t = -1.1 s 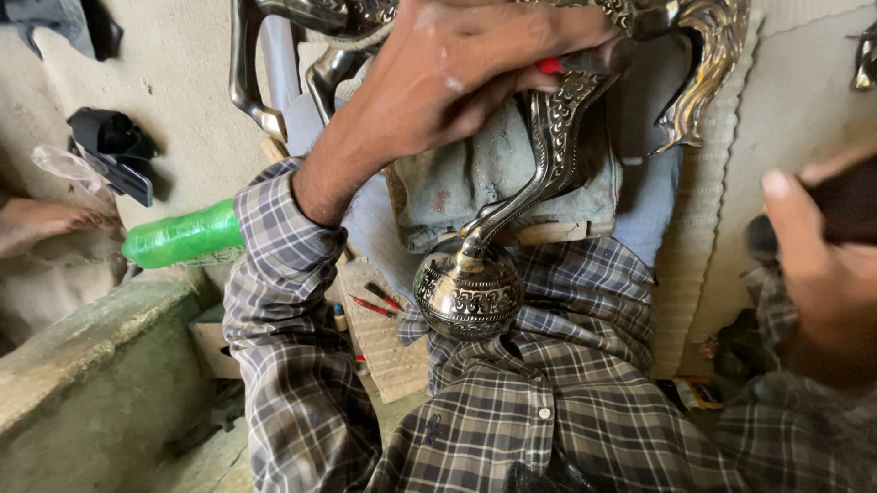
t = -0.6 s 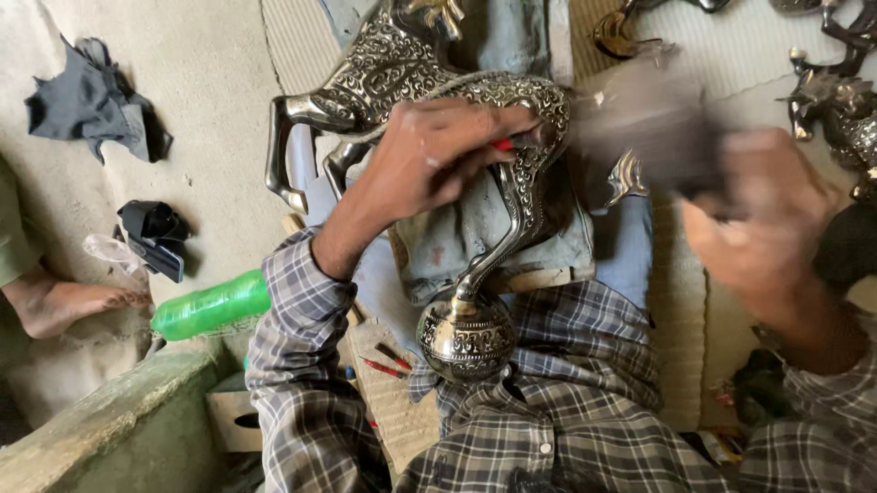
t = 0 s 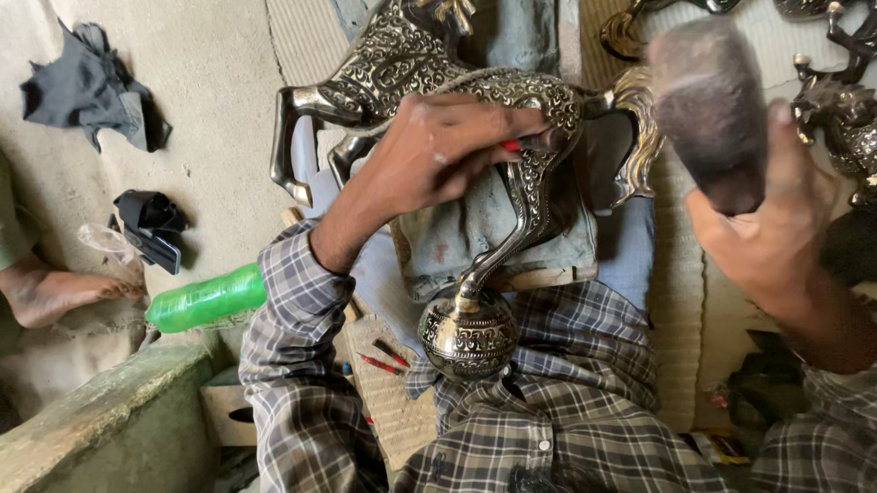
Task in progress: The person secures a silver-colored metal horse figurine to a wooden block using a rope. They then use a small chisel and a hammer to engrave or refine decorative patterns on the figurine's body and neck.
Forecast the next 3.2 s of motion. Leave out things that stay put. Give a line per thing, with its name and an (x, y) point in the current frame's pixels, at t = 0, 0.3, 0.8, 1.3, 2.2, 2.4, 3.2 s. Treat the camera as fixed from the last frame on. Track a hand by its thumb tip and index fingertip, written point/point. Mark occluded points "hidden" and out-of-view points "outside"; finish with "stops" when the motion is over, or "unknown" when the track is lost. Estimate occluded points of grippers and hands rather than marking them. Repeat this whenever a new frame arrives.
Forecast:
dark wooden mallet: (710, 116) (642, 139) (725, 122) (670, 147) (798, 140) (802, 137) (812, 132)
small chisel with red band: (528, 142) (526, 139) (531, 142) (539, 141) (550, 145) (549, 145) (557, 147)
left hand: (511, 149)/(535, 121) (498, 144)/(543, 112) (491, 143)/(547, 111) (495, 132)/(559, 114) (511, 137)/(568, 116) stops
right hand: (711, 178)/(743, 123) (712, 173)/(741, 110) (711, 168)/(758, 115) (713, 174)/(734, 136) (716, 185)/(773, 127) (721, 187)/(793, 129) (722, 176)/(758, 131)

